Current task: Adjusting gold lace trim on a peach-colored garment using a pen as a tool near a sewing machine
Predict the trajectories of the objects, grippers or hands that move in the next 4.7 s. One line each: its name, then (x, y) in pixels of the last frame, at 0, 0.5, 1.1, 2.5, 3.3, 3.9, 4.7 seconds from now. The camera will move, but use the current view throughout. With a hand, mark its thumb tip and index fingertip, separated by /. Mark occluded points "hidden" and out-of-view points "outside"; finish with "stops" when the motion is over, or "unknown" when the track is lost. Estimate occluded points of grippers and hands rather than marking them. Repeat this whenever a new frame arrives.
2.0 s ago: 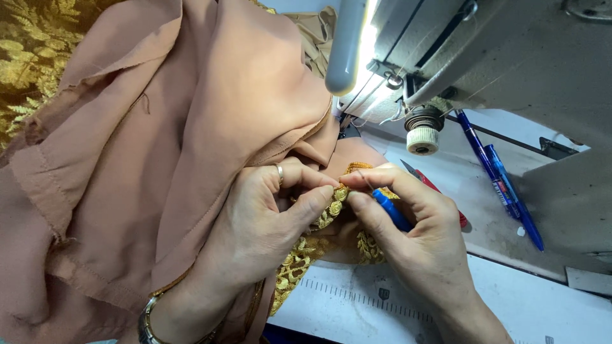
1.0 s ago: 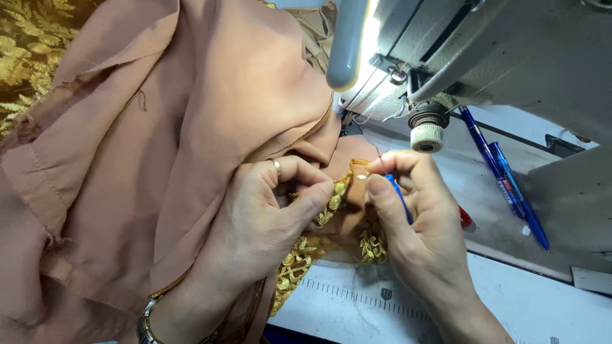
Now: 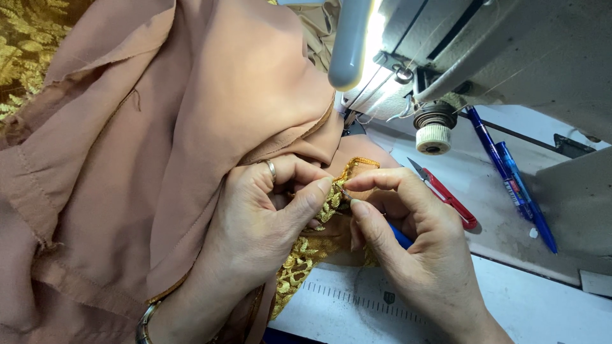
left hand: (330, 181)/(337, 190) (328, 182)/(336, 191) (329, 185)/(332, 196) (328, 181)/(336, 191) (326, 183)/(336, 195) (326, 185)/(332, 202) (327, 186)/(333, 200)
right hand: (353, 207)/(347, 191) (354, 207)/(347, 193) (355, 209)/(348, 194) (356, 207)/(348, 196) (357, 208)/(349, 197) (356, 214)/(349, 201) (348, 208)/(348, 214)

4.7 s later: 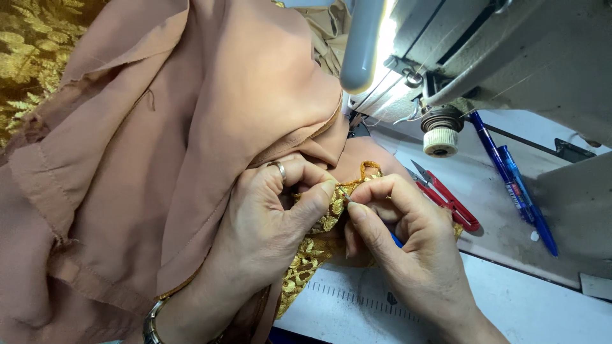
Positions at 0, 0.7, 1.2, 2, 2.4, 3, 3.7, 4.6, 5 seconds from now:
gold embroidered lace trim: (337, 204) (335, 206) (336, 209) (337, 208) (337, 209) (336, 211) (336, 214) (349, 199) (349, 204)
left hand: (331, 186)/(336, 200) (328, 186)/(335, 199) (330, 191)/(337, 204) (331, 186)/(339, 199) (332, 189)/(339, 203) (332, 192)/(338, 206) (333, 194)/(340, 207) (348, 201)/(347, 203) (338, 206)/(340, 203)
right hand: (351, 208)/(350, 214) (352, 210)/(349, 211) (352, 213)/(347, 217) (355, 212)/(349, 220) (355, 214)/(347, 217) (354, 215)/(348, 223) (354, 216)/(348, 225) (359, 210)/(354, 222) (357, 210)/(366, 218)

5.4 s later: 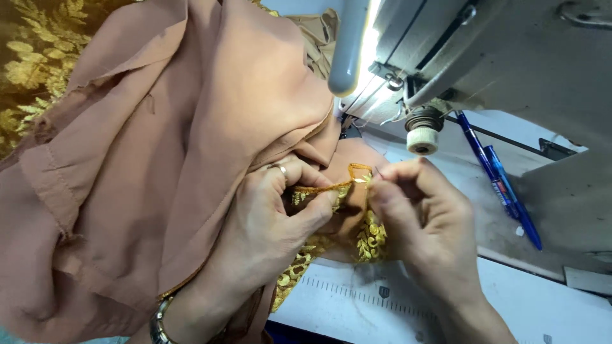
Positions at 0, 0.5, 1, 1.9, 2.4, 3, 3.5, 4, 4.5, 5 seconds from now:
blue-handled seam ripper: (402, 202) (381, 214) (394, 214) (396, 200) (413, 201) (414, 197) (414, 196) (420, 208) (422, 227) (422, 227)
gold embroidered lace trim: (339, 195) (325, 209) (337, 207) (337, 205) (363, 200) (363, 198) (363, 197) (358, 195) stops
peach-colored garment: (177, 161) (177, 161) (177, 161) (181, 159) (204, 170) (221, 164) stops
left hand: (331, 194)/(331, 190) (332, 201)/(339, 205) (333, 212)/(341, 199) (318, 202)/(299, 194) (365, 195)/(343, 204) (361, 184)/(364, 198) (359, 185)/(363, 195) (356, 183)/(362, 191) stops
right hand: (377, 187)/(375, 192) (333, 210)/(327, 187) (351, 203)/(359, 202) (362, 188)/(367, 195) (380, 182)/(380, 196) (382, 179)/(387, 186) (381, 179)/(386, 186) (398, 191)/(380, 187) (382, 201)/(374, 194) (381, 201)/(374, 194)

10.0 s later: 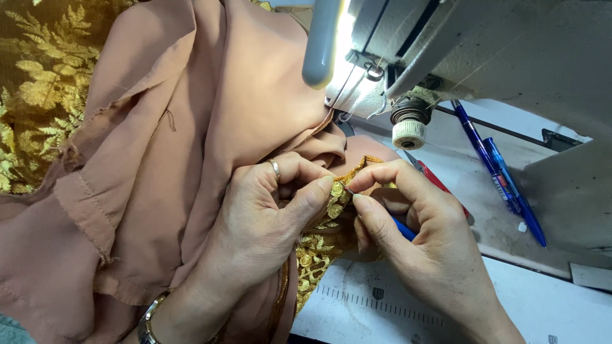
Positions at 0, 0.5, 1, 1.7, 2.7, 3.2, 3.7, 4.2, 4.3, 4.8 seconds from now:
blue-handled seam ripper: (401, 227) (399, 226) (396, 228) (398, 231) (401, 231) (402, 231) (394, 199) (410, 218) (408, 219) (401, 226)
gold embroidered lace trim: (338, 200) (338, 200) (335, 203) (335, 207) (345, 197) (351, 196) (343, 198) (337, 195) stops
left hand: (334, 180)/(339, 189) (331, 184)/(337, 191) (328, 181)/(334, 196) (332, 186)/(334, 202) (338, 197)/(341, 196) (337, 196)/(341, 202) (339, 185)/(349, 195) (331, 182)/(344, 188) stops
right hand: (360, 201)/(352, 194) (357, 200)/(354, 196) (354, 205)/(351, 201) (355, 207)/(356, 206) (354, 206)/(360, 205) (365, 213)/(363, 219) (361, 187)/(357, 191) (369, 182)/(361, 171) (379, 182)/(372, 173) (360, 200)/(353, 189)

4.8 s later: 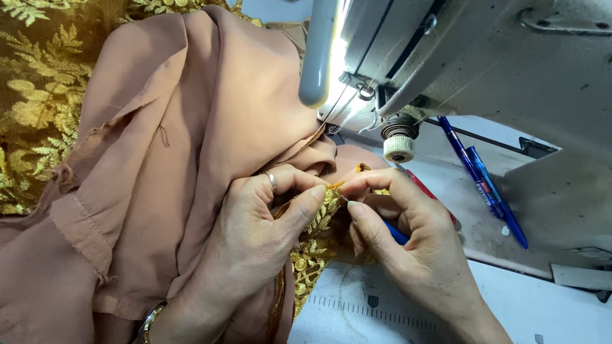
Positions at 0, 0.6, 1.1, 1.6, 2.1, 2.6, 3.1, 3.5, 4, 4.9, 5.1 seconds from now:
blue-handled seam ripper: (393, 231) (391, 230) (386, 233) (387, 237) (389, 238) (388, 236) (390, 238) (389, 238) (388, 239) (398, 216) (393, 223)
gold embroidered lace trim: (327, 205) (329, 208) (325, 210) (327, 212) (327, 212) (327, 212) (328, 212) (328, 213) (330, 203) (343, 220) (343, 220)
left hand: (324, 190)/(338, 195) (326, 191)/(335, 193) (323, 193)/(332, 200) (324, 193)/(331, 204) (325, 193)/(332, 202) (324, 194)/(330, 204) (325, 197)/(332, 205) (327, 196)/(333, 209) (332, 206)/(334, 210) (333, 224)/(341, 215) (337, 221)/(342, 218)
right hand: (353, 208)/(347, 197) (350, 207)/(346, 197) (343, 206)/(338, 197) (344, 207)/(340, 199) (345, 208)/(340, 199) (347, 211)/(342, 201) (347, 211)/(341, 202) (346, 210)/(343, 202) (345, 209)/(338, 196) (366, 209)/(348, 192) (354, 226)/(353, 223)

